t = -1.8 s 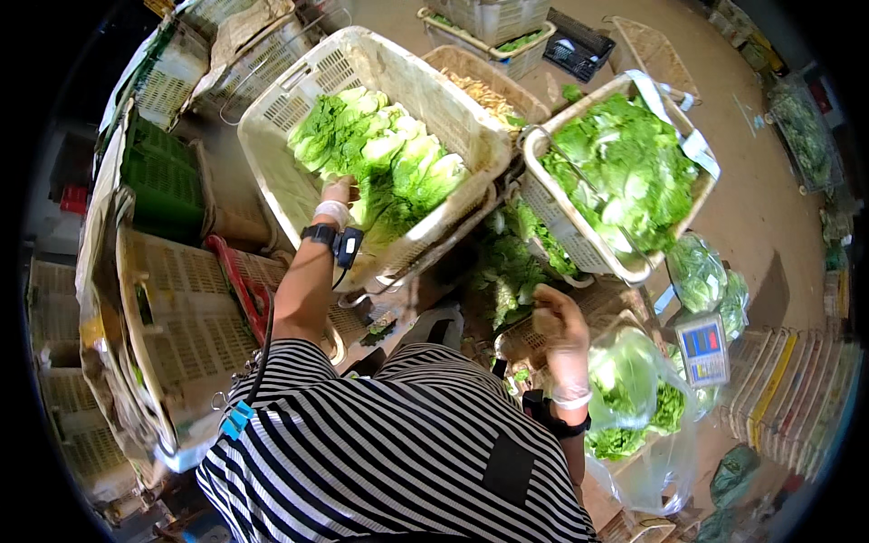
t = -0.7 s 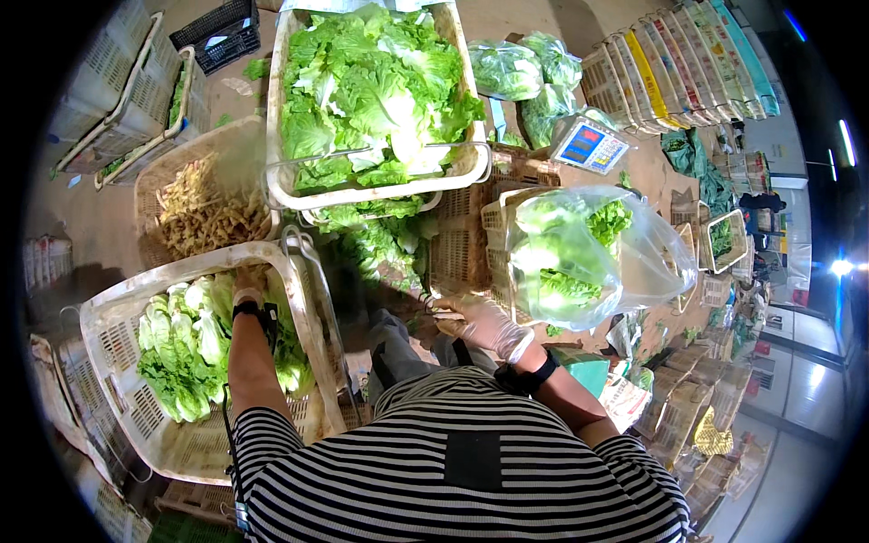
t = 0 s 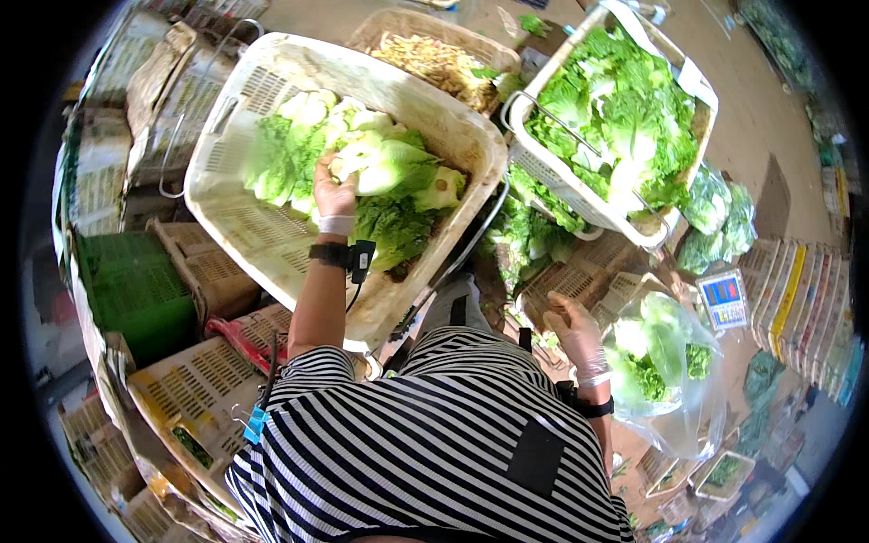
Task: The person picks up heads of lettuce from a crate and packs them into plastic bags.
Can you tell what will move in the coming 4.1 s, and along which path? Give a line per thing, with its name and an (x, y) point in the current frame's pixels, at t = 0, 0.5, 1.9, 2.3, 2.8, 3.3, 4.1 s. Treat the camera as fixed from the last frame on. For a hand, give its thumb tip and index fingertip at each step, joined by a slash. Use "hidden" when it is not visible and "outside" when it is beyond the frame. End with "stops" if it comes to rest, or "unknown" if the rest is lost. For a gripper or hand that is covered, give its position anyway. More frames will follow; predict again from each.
head of lettuce: (391, 163) (482, 183) (625, 303) (602, 289) (573, 281) (595, 270) (673, 386)
left hand: (357, 169)/(341, 153) (431, 197)/(425, 160) (621, 278)/(645, 220) (572, 249)/(595, 265) (530, 236)/(581, 248) (554, 290)/(579, 212) (700, 388)/(718, 356)
right hand: (549, 316)/(555, 296) (591, 265)/(601, 236) (673, 309)/(672, 272) (685, 359)/(726, 299) (679, 270)/(679, 264) (716, 236)/(697, 218) (666, 404)/(710, 380)

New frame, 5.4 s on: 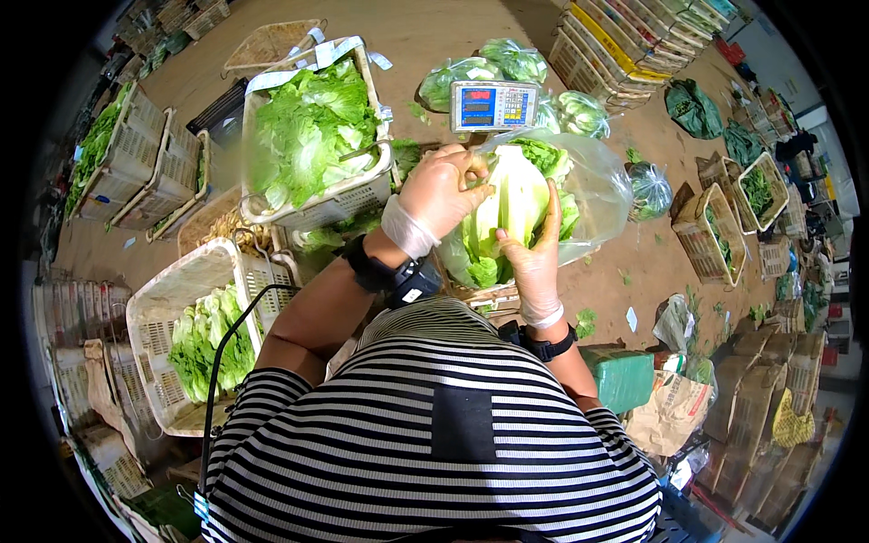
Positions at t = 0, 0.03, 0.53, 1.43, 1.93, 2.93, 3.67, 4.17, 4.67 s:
head of lettuce: (509, 212) (508, 212) (507, 215) (529, 203) (566, 232) (535, 192) hidden hidden hidden
head of lettuce: (222, 311) (222, 311) (222, 311) (222, 311) (222, 311) (222, 311) (222, 311) (276, 334) (224, 305)
clear plastic bag of lettuce: (573, 198) (573, 198) (573, 198) (573, 198) (573, 198) (515, 200) (454, 204) stops
loose lettuce leaf: hidden hidden hidden (465, 175) (343, 176) hidden hidden hidden hidden
left hand: (487, 191)/(479, 177) (486, 191)/(479, 178) (478, 189)/(479, 180) (501, 219)/(489, 207) (304, 186)/(291, 167) (461, 244)/(470, 216) (216, 319)/(217, 314) (279, 284)/(267, 277) (224, 317)/(218, 308)
right hand: (496, 234)/(549, 183) (496, 234)/(548, 183) (504, 234)/(546, 186) (517, 223)/(565, 189) (609, 242)/(588, 222) (574, 185)/(586, 198) (583, 189)/(592, 182) (505, 186)/(512, 169) (476, 181)/(477, 167)

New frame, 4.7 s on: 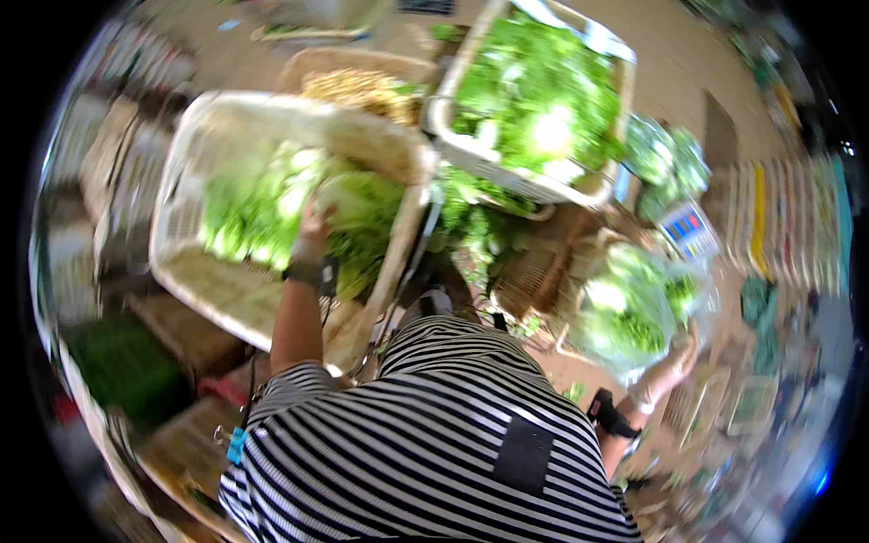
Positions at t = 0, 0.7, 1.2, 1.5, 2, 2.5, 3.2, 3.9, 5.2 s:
head of lettuce: (361, 210) (534, 215) (513, 255) (499, 252) (576, 240) (698, 401) (617, 278) hidden hidden
head of lettuce: (332, 216) (332, 216) (332, 216) (332, 216) (332, 216) (332, 216) (332, 216) (334, 230) (344, 180)
clear plastic bag of lettuce: (635, 310) (635, 310) (635, 310) (635, 310) (635, 310) (657, 327) (655, 317) (644, 313) (644, 313)
left hand: (329, 205)/(322, 185) (463, 188)/(466, 143) (498, 232)/(514, 187) (481, 219)/(497, 196) (494, 200)/(507, 178) (620, 351)/(623, 312) (654, 344)/(643, 327) (324, 271)/(317, 271) (322, 257)/(330, 241)
right hand: (689, 337)/(689, 319) (540, 243)/(546, 203) (555, 208)/(563, 176) (522, 184)/(523, 148) (635, 245)/(593, 215) (708, 430)/(707, 400) (596, 335)/(600, 315) (690, 353)/(693, 338) (669, 351)/(704, 331)

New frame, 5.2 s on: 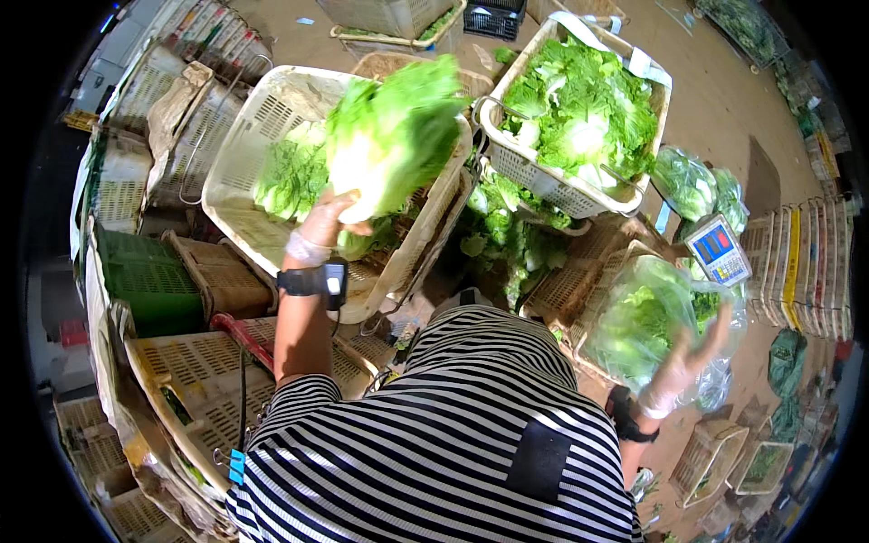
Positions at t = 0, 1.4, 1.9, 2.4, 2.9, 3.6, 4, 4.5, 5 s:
head of lettuce: (391, 138) (600, 319) (566, 236) (672, 323) (684, 410) (668, 355) (661, 347) (694, 381) (694, 381)
clear plastic bag of lettuce: (657, 326) (657, 326) (657, 326) (657, 326) (657, 326) (668, 323) (663, 322) (681, 337) (662, 323)
left hand: (359, 193)/(369, 190) (577, 271)/(593, 276) (544, 259)/(540, 195) (605, 331)/(634, 247) (662, 406)/(694, 381) (670, 340)/(673, 330) (670, 354)/(671, 344) (674, 359)/(670, 342) (695, 241)/(677, 250)
right hand: (686, 331)/(723, 308) (675, 294)/(675, 271) (638, 181)/(623, 162) (700, 356)/(719, 317) (698, 440)/(696, 409) (688, 372)/(674, 352) (686, 368)/(685, 366) (712, 394)/(706, 380) (646, 387)/(668, 393)

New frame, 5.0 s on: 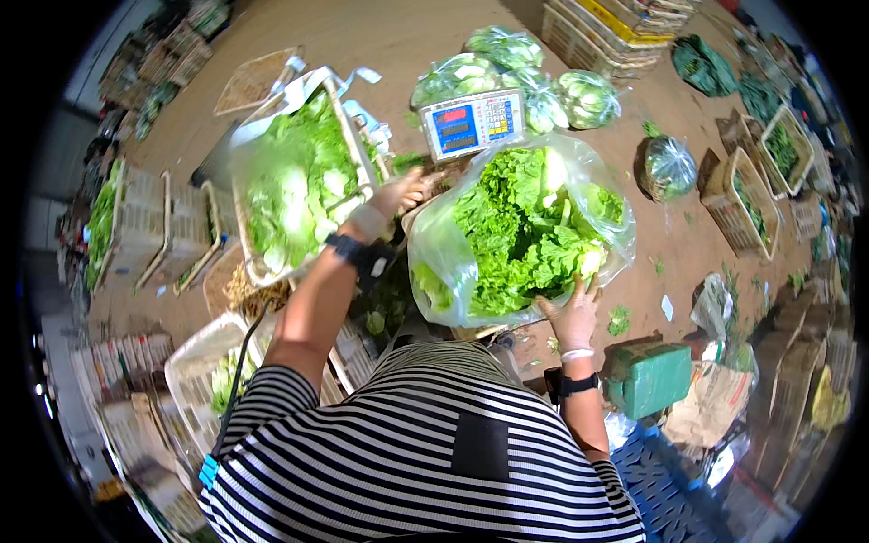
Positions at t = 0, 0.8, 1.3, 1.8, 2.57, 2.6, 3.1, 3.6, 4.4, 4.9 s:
clear plastic bag of lettuce: (520, 231) (532, 239) (534, 236) (555, 228) (541, 238) (540, 238) (539, 239) (536, 241) (544, 243) (545, 240)
left hand: (420, 172)/(429, 190) (503, 147)/(507, 144) (489, 126)/(489, 137) (528, 206)/(537, 207) (544, 229)/(546, 247) (545, 229)/(546, 248) (538, 247)/(556, 241) (531, 229)/(535, 226) (528, 242)/(530, 237) (526, 239)/(526, 235)
right hand: (551, 302)/(583, 279) (550, 316)/(562, 313) (556, 324)/(576, 297) (564, 237)/(552, 241) (547, 241)/(555, 242) (549, 242)/(555, 244) (550, 248)/(549, 252) (545, 226)/(541, 226) (596, 232)/(615, 205) (571, 222)/(581, 217)

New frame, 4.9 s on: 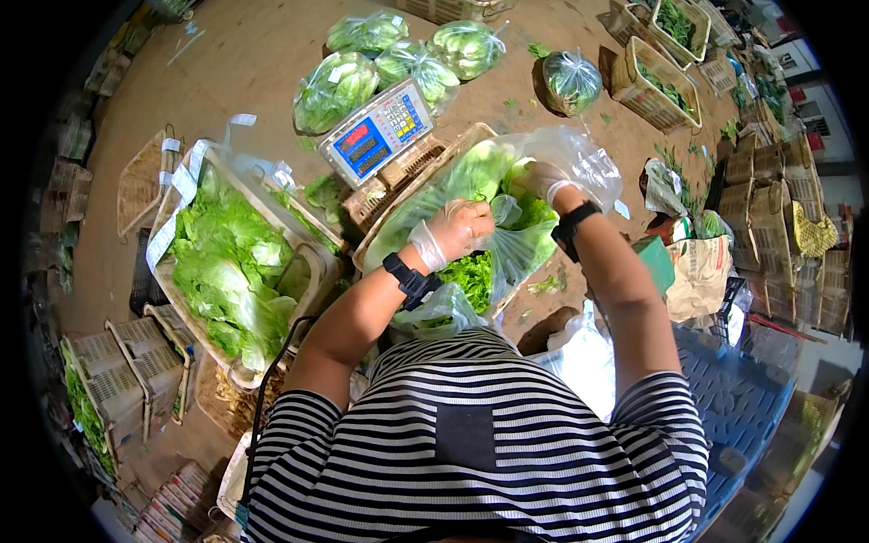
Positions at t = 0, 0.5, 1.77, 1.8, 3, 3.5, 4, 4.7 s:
clear plastic bag of lettuce: (494, 223) (490, 221) (479, 227) (477, 226) (470, 236) (472, 236) (498, 242) (470, 233)
left hand: (480, 235)/(478, 232) (484, 230)/(479, 226) (482, 218)/(488, 215) (478, 215)/(488, 213) (423, 240)/(421, 226) (461, 289)/(470, 272) (477, 198)/(478, 203) (476, 302)/(474, 256)
right hand: (507, 188)/(513, 177) (507, 211)/(502, 189) (488, 223)/(489, 228) (491, 225)/(492, 230) (511, 227)/(514, 224) (520, 234)/(518, 227) (561, 229)/(530, 209) (512, 215)/(491, 216)

